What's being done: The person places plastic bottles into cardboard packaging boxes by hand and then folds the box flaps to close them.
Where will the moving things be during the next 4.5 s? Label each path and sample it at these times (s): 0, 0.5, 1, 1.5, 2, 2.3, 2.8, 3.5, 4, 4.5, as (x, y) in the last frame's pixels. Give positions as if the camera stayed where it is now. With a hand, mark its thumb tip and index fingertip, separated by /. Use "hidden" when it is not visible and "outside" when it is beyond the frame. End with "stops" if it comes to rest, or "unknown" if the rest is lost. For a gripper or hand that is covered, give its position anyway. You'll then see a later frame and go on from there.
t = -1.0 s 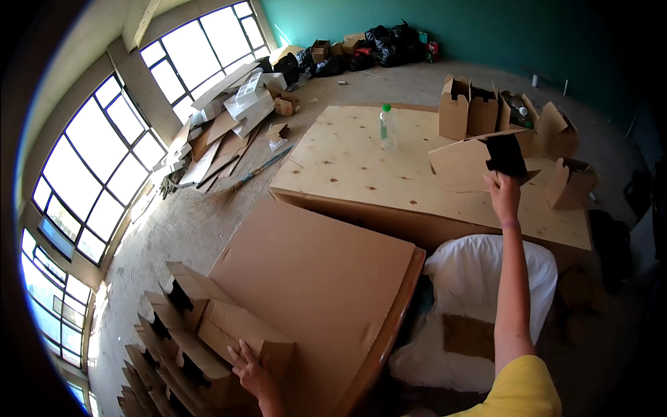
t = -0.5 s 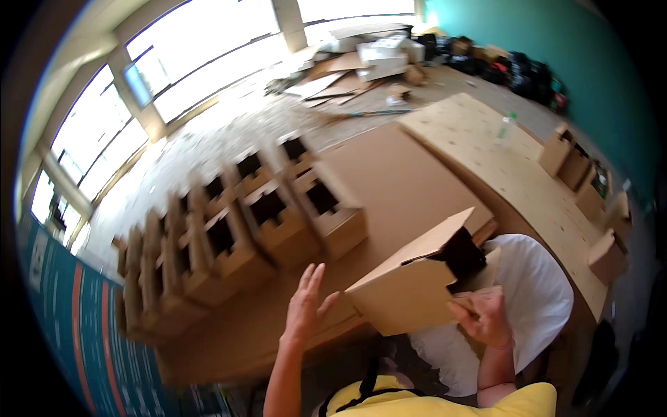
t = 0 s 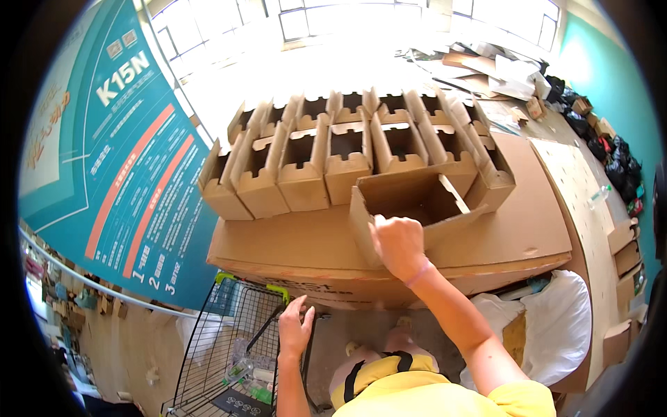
brown cardboard box with flaps: (412, 217) (366, 220) (362, 221) (379, 225) (407, 224) (393, 230) (364, 232) (369, 228) (368, 227) (373, 230)
clear plastic bottle with green cap: hidden hidden (233, 365) (248, 376) (254, 385) (253, 375) (182, 274) (367, 231) (372, 245) (376, 219)
left hand: (314, 308)/(307, 295) (311, 314)/(302, 304) (263, 352)/(257, 351) (267, 375)/(266, 383) (254, 377)/(262, 384) (253, 372)/(257, 373) (200, 292)/(187, 261) (351, 252)/(361, 226) (351, 260)/(357, 247) (362, 220)/(362, 210)
right hand: (374, 228)/(382, 233) (333, 256)/(325, 220) (392, 243)/(391, 238) (414, 234)/(418, 228) (443, 226)/(439, 211) (435, 238)/(426, 221) (413, 247)/(414, 246) (395, 252)/(400, 251) (396, 261)/(400, 256) (405, 252)/(407, 240)

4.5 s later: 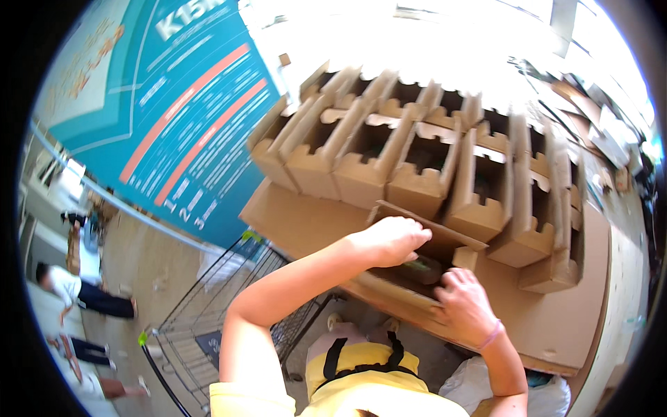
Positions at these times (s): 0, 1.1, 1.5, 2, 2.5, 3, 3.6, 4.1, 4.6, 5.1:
brown cardboard box with flaps: (415, 271) (449, 264) (447, 266) (423, 265) (417, 275) (412, 264) (419, 266) (416, 268) stops
clear plastic bottle with green cap: hidden (249, 349) (252, 340) (216, 279) (416, 218) (416, 276) (409, 278) hidden hidden hidden
left hand: (408, 255)/(414, 242) (262, 348)/(247, 352) (263, 338)/(259, 349) (226, 293)/(226, 282) (409, 259)/(414, 201) (387, 292)/(402, 275) (405, 261)/(414, 236) (381, 274)/(390, 237) (385, 264)/(395, 232) (377, 278)/(396, 244)
right hand: (434, 312)/(443, 300) (483, 306)/(488, 294) (481, 306)/(485, 293) (463, 310)/(463, 292) (438, 309)/(446, 302) (428, 309)/(437, 309) (440, 306)/(469, 277) (449, 289)/(474, 272) (459, 282)/(478, 266) (542, 286)/(564, 249)

